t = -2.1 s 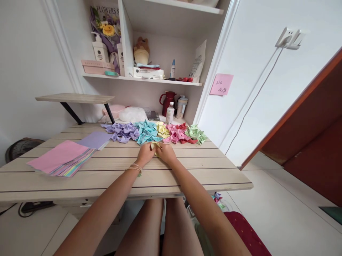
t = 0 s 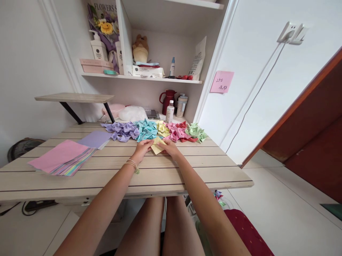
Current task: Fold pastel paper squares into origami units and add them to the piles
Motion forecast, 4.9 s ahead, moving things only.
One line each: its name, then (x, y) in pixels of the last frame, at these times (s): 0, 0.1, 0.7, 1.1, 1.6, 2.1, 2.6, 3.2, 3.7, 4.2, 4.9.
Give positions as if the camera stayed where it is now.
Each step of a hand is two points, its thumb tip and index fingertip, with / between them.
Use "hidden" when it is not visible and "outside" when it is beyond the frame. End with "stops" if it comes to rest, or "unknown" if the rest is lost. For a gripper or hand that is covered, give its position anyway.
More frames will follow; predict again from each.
left hand: (155, 142)/(154, 142) (156, 142)/(155, 143) (159, 148)/(159, 149) (160, 150)/(159, 150) (159, 152)/(160, 150) (158, 144)/(156, 144) (159, 146)/(157, 143) (159, 145)/(157, 143) (159, 149)/(158, 148) (160, 152)/(159, 149) (161, 153)/(160, 148)
right hand: (156, 144)/(157, 144) (157, 143)/(157, 145) (159, 146)/(159, 148) (158, 146)/(159, 149) (156, 147)/(157, 146) (160, 141)/(160, 144) (160, 142)/(160, 141) (164, 143)/(162, 140) (160, 145)/(158, 143) stops

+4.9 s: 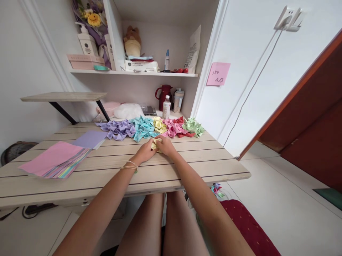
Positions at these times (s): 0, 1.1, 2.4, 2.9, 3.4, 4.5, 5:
left hand: (158, 150)/(157, 145) (158, 150)/(157, 146) (154, 140)/(152, 140) (152, 141)/(152, 140) (152, 142)/(153, 141) (154, 148)/(158, 148) (156, 149)/(158, 148)
right hand: (158, 142)/(154, 139) (158, 142)/(154, 140) (160, 137)/(159, 138) (162, 139)/(162, 137) (160, 142)/(156, 142) (159, 146)/(155, 145) (159, 146)/(155, 146)

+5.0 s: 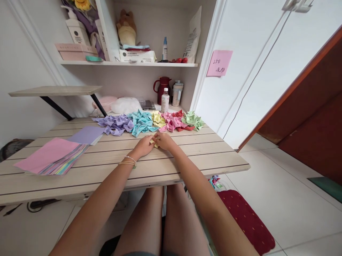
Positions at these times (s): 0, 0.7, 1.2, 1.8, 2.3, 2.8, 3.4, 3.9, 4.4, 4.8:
yellow folded origami paper: (153, 143) (154, 142) (153, 142) (154, 141) (154, 138) (153, 136) (152, 135) (155, 138) stops
left hand: (154, 144)/(156, 143) (155, 145)/(156, 143) (155, 146)/(157, 142) (156, 140)/(155, 140) (153, 136)/(151, 135) (152, 134)/(151, 135) (153, 136)/(150, 133) (155, 138)/(154, 136) (155, 139)/(157, 138) (156, 140)/(158, 143)
right hand: (157, 141)/(154, 140) (156, 140)/(154, 140) (156, 139)/(154, 140) (157, 137)/(155, 137) (157, 135)/(155, 133) (156, 135)/(156, 134) (154, 137)/(153, 136) (155, 137)/(154, 136) (157, 137)/(156, 140) (158, 138)/(156, 140)

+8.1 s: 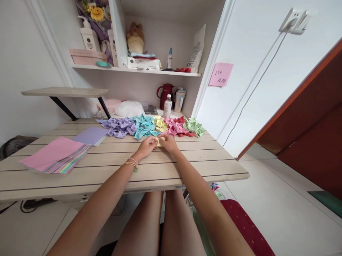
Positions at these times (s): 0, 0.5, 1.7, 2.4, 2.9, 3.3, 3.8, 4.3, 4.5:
left hand: (159, 143)/(157, 143) (155, 137)/(154, 139) (155, 140)/(154, 141) (157, 142)/(156, 143) stops

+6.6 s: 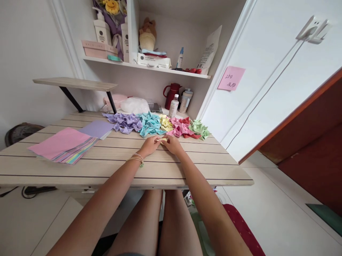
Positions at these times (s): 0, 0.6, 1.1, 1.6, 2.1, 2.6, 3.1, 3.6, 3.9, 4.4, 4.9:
left hand: (161, 142)/(163, 142) (163, 143)/(163, 144) (162, 146)/(164, 143) (162, 148)/(163, 143) (162, 148)/(163, 143) (164, 147)/(164, 143) (160, 137)/(160, 141) (160, 137)/(160, 139) (161, 138)/(161, 139) (163, 141)/(163, 137) (163, 140)/(163, 135)

